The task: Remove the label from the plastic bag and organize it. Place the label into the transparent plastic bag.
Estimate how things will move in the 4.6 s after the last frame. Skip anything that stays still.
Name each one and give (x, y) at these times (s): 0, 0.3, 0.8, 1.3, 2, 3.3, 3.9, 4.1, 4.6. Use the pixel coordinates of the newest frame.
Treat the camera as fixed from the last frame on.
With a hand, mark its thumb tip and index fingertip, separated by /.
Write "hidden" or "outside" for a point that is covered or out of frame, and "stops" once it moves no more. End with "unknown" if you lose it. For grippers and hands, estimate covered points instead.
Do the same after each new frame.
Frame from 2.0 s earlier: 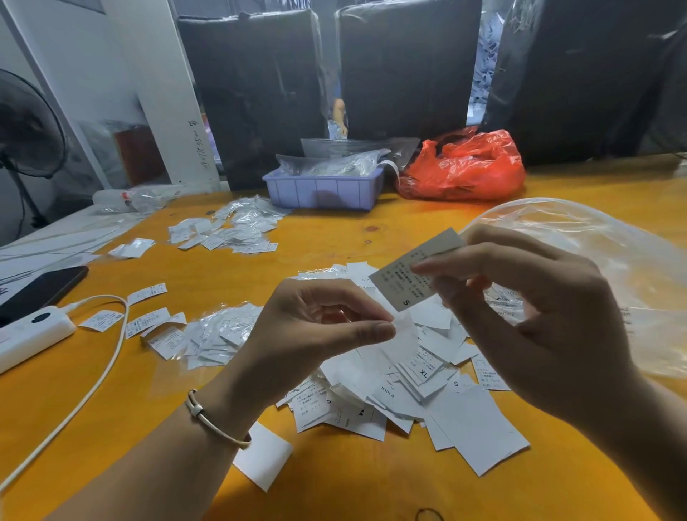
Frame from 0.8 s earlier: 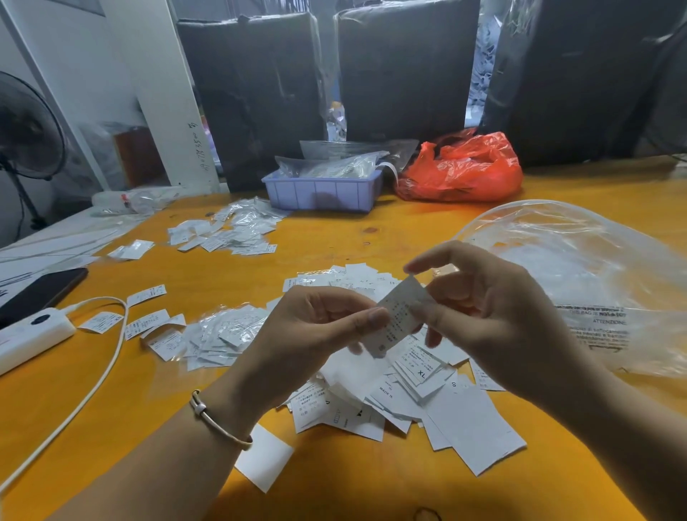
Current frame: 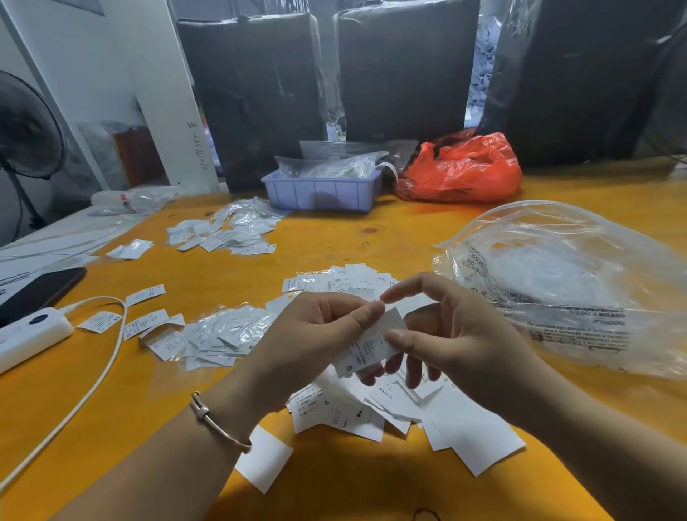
white size label marked S: (369, 343) (380, 332) (361, 346) (258, 320) hidden hidden hidden hidden hidden
small transparent plastic bag: (367, 346) (378, 335) (360, 347) (257, 322) hidden hidden hidden hidden hidden
small transparent plastic bag: hidden hidden hidden hidden hidden (383, 322) (362, 315) (365, 315) (366, 321)
left hand: (382, 301)/(397, 327) (385, 325)/(385, 338) (384, 319)/(386, 324) (281, 288)/(275, 294) (244, 291)/(232, 283) (379, 340)/(372, 337) (359, 312)/(360, 329) (363, 322)/(365, 327) (363, 315)/(366, 330)
right hand: (388, 332)/(386, 304) (396, 319)/(403, 300) (391, 319)/(381, 313) (446, 275)/(440, 273) (524, 293)/(526, 284) (403, 322)/(406, 293) (414, 376)/(395, 343) (405, 374)/(396, 345) (400, 358)/(411, 342)

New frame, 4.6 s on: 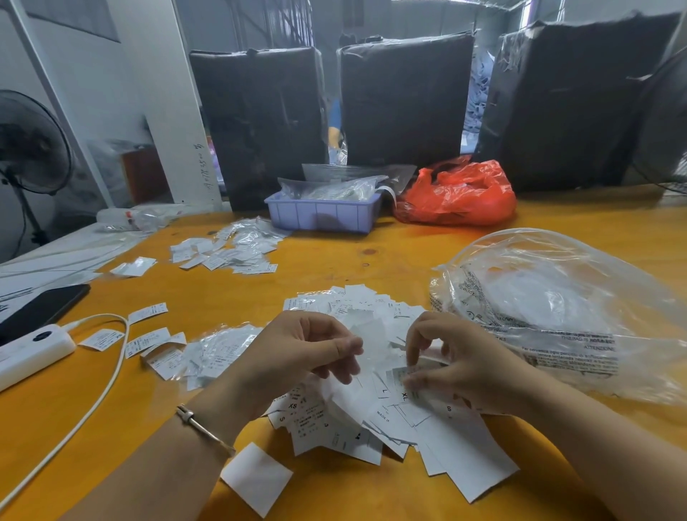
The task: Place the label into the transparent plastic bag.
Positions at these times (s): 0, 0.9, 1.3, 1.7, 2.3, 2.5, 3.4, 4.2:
white size label marked XL: (406, 382) (435, 315) (419, 343) (409, 357) (382, 328) (375, 319) (362, 340) (319, 338)
small transparent plastic bag: (366, 344) (372, 329) (374, 338) (394, 356) (381, 329) (374, 321) (361, 341) (319, 340)
left hand: (364, 338)/(366, 353) (365, 326)/(367, 339) (368, 334)/(371, 346) (387, 350)/(390, 363) (361, 323)/(367, 325) (354, 313)/(359, 315) (370, 317)/(368, 321) (317, 319)/(318, 320)
right hand: (399, 380)/(409, 365) (429, 301)/(434, 298) (408, 329)/(409, 330) (408, 313)/(402, 324) (449, 275)/(416, 281) (417, 299)/(390, 286) (388, 338)/(386, 330) (429, 310)/(428, 310)

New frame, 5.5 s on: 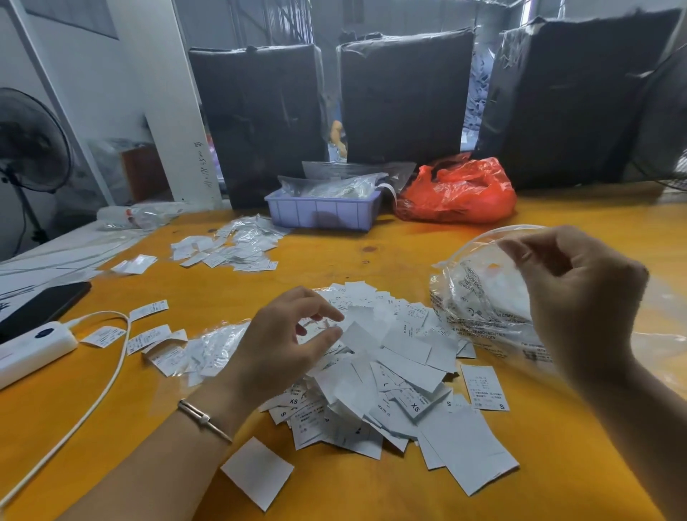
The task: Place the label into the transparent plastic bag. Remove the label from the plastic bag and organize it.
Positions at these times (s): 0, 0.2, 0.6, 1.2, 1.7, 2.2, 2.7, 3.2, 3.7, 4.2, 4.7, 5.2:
white size label marked L: (410, 368) (410, 368) (410, 368) (410, 368) (410, 368) (410, 368) (404, 372) (433, 299) (426, 298) (434, 288) (432, 294) (432, 296)
small transparent plastic bag: (508, 274) (419, 331) (401, 348) (375, 324) (389, 345) (386, 336) (368, 326) (378, 334) (377, 338) (384, 336) stops
left hand: (340, 329)/(346, 318) (371, 329)/(370, 302) (385, 350)/(384, 350) (360, 324)/(359, 331) (369, 345)/(381, 333) (387, 342)/(387, 340) (361, 330)/(348, 325) (365, 323)/(365, 329) (373, 340)/(375, 339) (381, 335)/(382, 334) (377, 335)/(381, 337) (376, 337)/(379, 337)
right hand: (503, 241)/(511, 245) (433, 295)/(429, 295) (412, 318)/(411, 315) (540, 259)/(535, 255) (427, 291)/(431, 275) (393, 329)/(388, 343) (408, 377)/(407, 356) (441, 312)/(443, 315) (430, 317)/(423, 301) (439, 294)/(430, 283) (435, 301)/(429, 293) (433, 303)/(428, 293)

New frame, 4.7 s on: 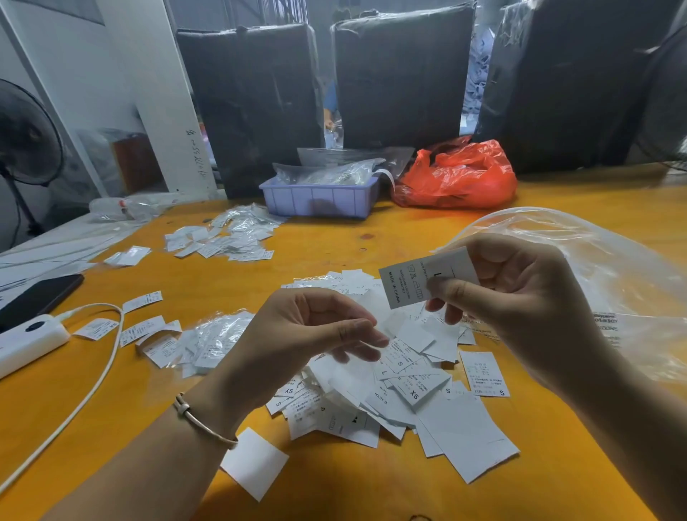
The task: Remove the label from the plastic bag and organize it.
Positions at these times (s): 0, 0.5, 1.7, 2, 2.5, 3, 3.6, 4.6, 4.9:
white size label marked L: (428, 277) (429, 279) (432, 279) (449, 254) (432, 278) (410, 302) (408, 317) (388, 316) (364, 326)
small transparent plastic bag: (380, 322) (380, 321) (375, 306) (373, 317) (373, 315) (369, 337) (375, 345) (375, 328) (361, 328)
left hand: (373, 322)/(377, 324) (371, 324)/(376, 324) (362, 304)/(375, 312) (369, 316)/(378, 307) (370, 315)/(379, 304) (365, 315)/(379, 313) (373, 320)/(388, 329) (372, 325)/(379, 325) (377, 324)/(382, 321)
right hand: (433, 286)/(426, 278) (431, 288)/(425, 278) (446, 273)/(422, 252) (452, 258)/(464, 191) (437, 283)/(442, 235) (420, 297)/(403, 283) (422, 311)/(411, 312) (406, 300)/(402, 295) (404, 319)/(391, 299)

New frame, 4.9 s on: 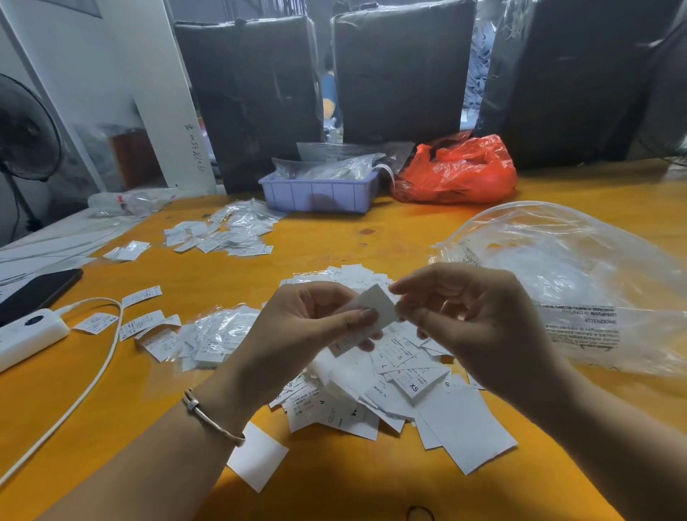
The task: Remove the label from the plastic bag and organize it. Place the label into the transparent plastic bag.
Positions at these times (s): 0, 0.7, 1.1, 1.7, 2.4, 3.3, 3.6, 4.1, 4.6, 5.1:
white size label marked L: (363, 319) (369, 342) (249, 319) hidden hidden hidden hidden hidden hidden hidden
small transparent plastic bag: (361, 321) (368, 345) (249, 321) hidden hidden hidden hidden hidden hidden hidden
white size label marked S: hidden hidden (407, 323) (407, 323) (407, 323) (407, 323) (407, 323) (402, 320) (412, 290) (398, 290)
small transparent plastic bag: hidden hidden hidden hidden (373, 306) (353, 311) (361, 312) (362, 315) (361, 315) (362, 327)
left hand: (376, 317)/(381, 314) (365, 308)/(372, 319) (250, 291)/(250, 292) (224, 284)/(219, 280) (393, 322)/(389, 298) (339, 296)/(333, 300) (340, 302)/(346, 303) (351, 302)/(354, 312) (348, 304)/(353, 315) (353, 317)/(355, 317)
right hand: (403, 312)/(390, 292) (392, 317)/(387, 293) (496, 274)/(492, 260) (522, 262)/(526, 271) (387, 314)/(377, 290) (397, 350)/(397, 303) (400, 324)/(399, 302) (399, 321)/(394, 304) (412, 305)/(416, 278) (413, 309)/(411, 271)

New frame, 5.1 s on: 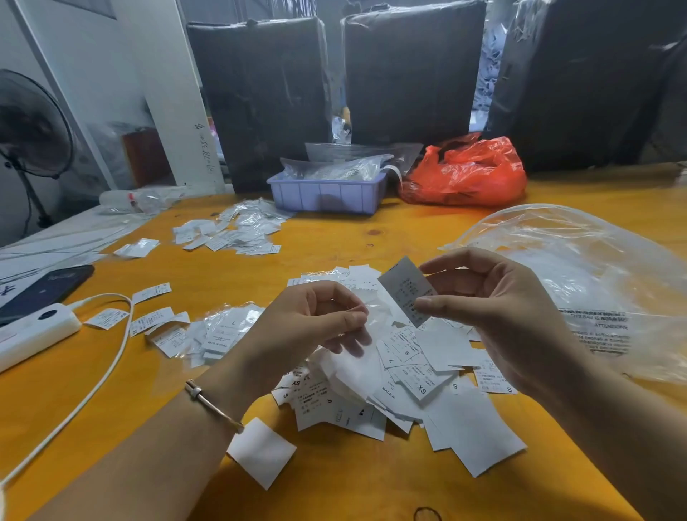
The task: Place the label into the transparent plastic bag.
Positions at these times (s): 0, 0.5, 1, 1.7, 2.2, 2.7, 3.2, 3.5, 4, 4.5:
white size label marked S: (409, 291) (392, 304) (390, 286) (392, 285) (443, 278) (421, 288) (406, 303) (408, 314) (440, 260) (411, 295)
small transparent plastic bag: (370, 328) (370, 335) (367, 338) (367, 332) (382, 322) (382, 331) (381, 331) (378, 324) (383, 326) (387, 338)
left hand: (362, 317)/(364, 317) (368, 320)/(371, 308) (365, 317)/(368, 307) (368, 312)/(368, 311) (375, 316)/(375, 325) (379, 324)/(381, 326) (382, 325)/(384, 322) (382, 332)/(384, 336) stops
right hand: (423, 310)/(421, 273) (411, 323)/(398, 289) (416, 304)/(400, 274) (414, 289)/(404, 277) (433, 288)/(427, 252) (414, 299)/(421, 268) (391, 325)/(386, 324) (403, 318)/(398, 321) (437, 273)/(434, 231) (406, 305)/(399, 263)

